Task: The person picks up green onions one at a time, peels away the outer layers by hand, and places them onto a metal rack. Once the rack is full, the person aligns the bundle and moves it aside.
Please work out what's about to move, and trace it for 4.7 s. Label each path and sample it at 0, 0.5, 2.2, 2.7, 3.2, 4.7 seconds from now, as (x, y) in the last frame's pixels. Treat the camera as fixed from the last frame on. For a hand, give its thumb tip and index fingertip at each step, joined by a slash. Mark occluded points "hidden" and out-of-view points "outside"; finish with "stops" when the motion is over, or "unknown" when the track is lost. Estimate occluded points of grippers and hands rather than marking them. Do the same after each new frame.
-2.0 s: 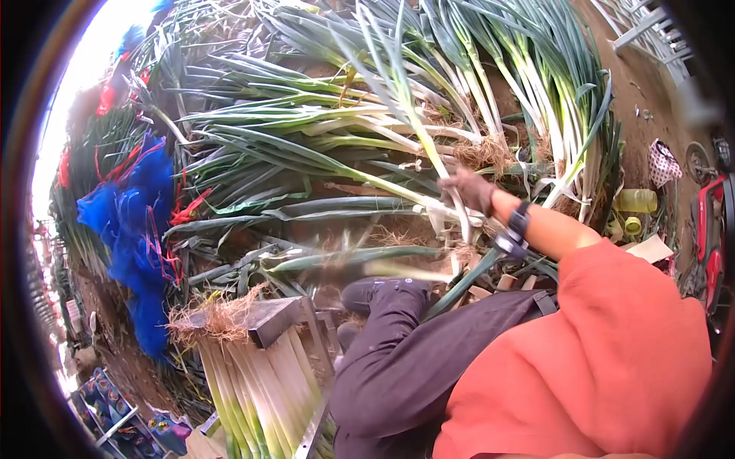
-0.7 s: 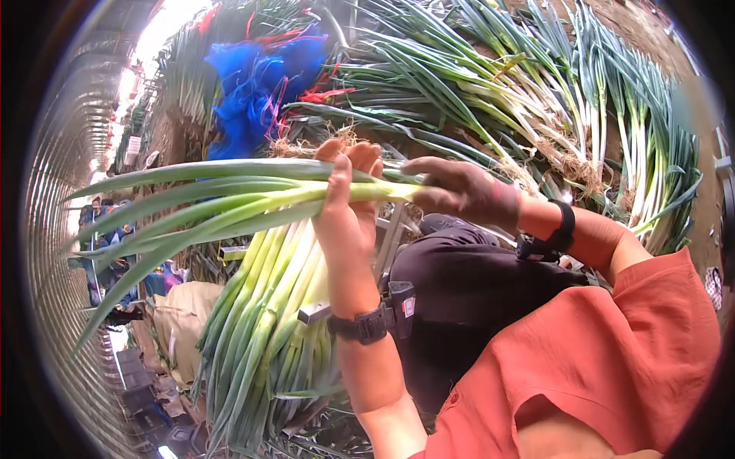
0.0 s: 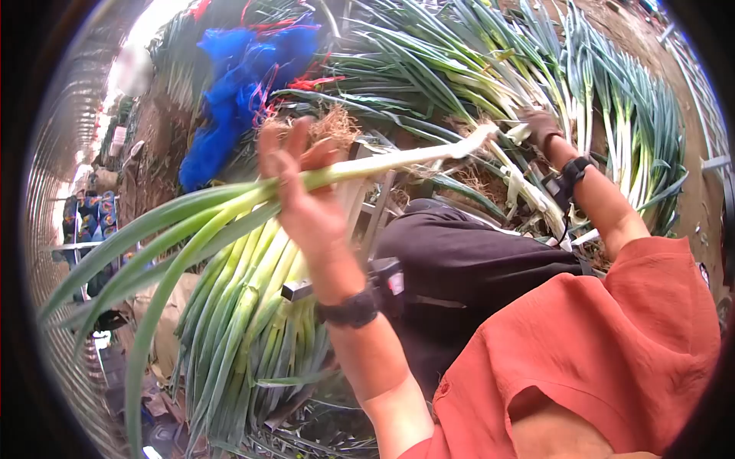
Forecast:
green onion with long white stalk: (293, 184) (312, 190) (293, 207) (266, 223) (220, 250) hidden
thick green onion with long white stalk: (450, 100) (450, 100) (450, 100) (450, 100) (450, 100) (470, 123)
left hand: (277, 155)/(273, 128) (248, 171)/(243, 148) (234, 200)/(235, 195) (213, 208)/(211, 201) (186, 306)/(205, 301) (244, 285)/(236, 291)
right hand: (523, 132)/(521, 121) (471, 129)/(458, 126) (458, 154)/(453, 150) (431, 159)/(415, 137) (271, 181)/(265, 182) (501, 160)/(505, 159)

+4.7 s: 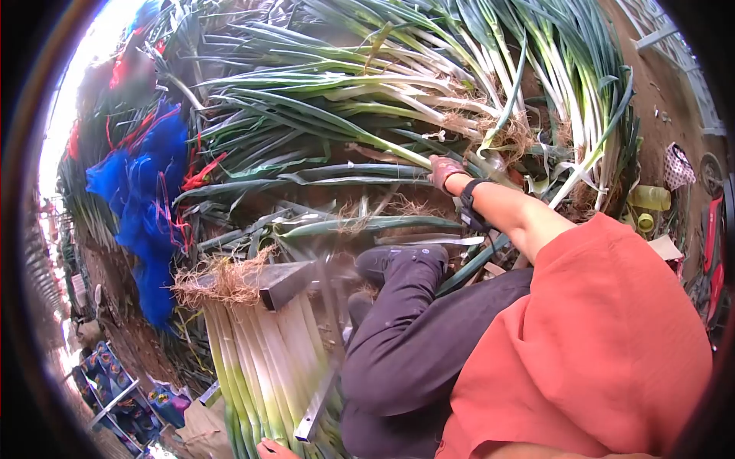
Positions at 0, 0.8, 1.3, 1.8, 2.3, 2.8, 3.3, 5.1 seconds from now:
thick green onion with long white stalk: (377, 142) (258, 399) (226, 432) (241, 448) outside (225, 413) (227, 407) hidden
left hand: (266, 439)/(263, 442) (191, 457)/outside outside outside outside (244, 451)/(242, 451) (258, 440)/(260, 442) (246, 398)/(211, 397)
right hand: (431, 173)/(434, 168) (393, 238)/(384, 220) (360, 291)/(333, 244) (445, 131)/(445, 120) (209, 390)/(196, 399) (232, 356)/(224, 358) (235, 354)/(236, 344) (418, 101)/(422, 89)

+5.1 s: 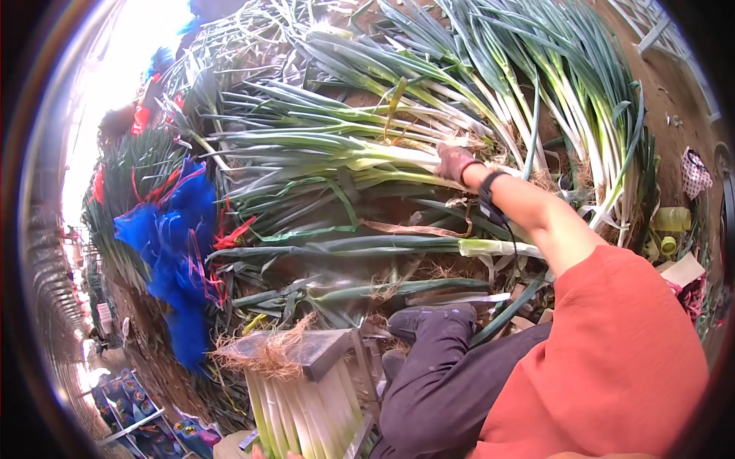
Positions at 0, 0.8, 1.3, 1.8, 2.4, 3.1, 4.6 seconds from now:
green onion with brown roots: (377, 153) (253, 436) outside outside (263, 451) hidden hidden
left hand: (290, 453)/(258, 452) (244, 456)/(242, 451) outside outside outside outside outside
right hand: (440, 169)/(442, 155) (404, 365)/(396, 363) (454, 251)/(443, 236) (256, 421)/(248, 426) (268, 395)/(264, 402) (267, 394)/(263, 397) (266, 394)/(262, 394)

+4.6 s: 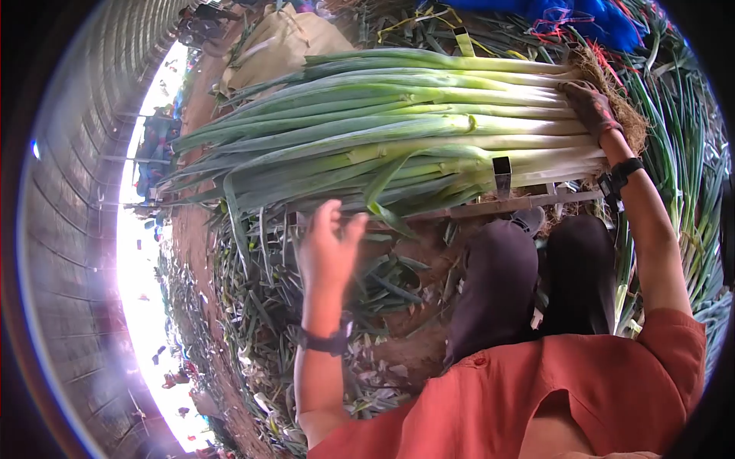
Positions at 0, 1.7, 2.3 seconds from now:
left hand: (358, 214)/(339, 204) (297, 253)/(289, 255) (402, 93)/(384, 81)

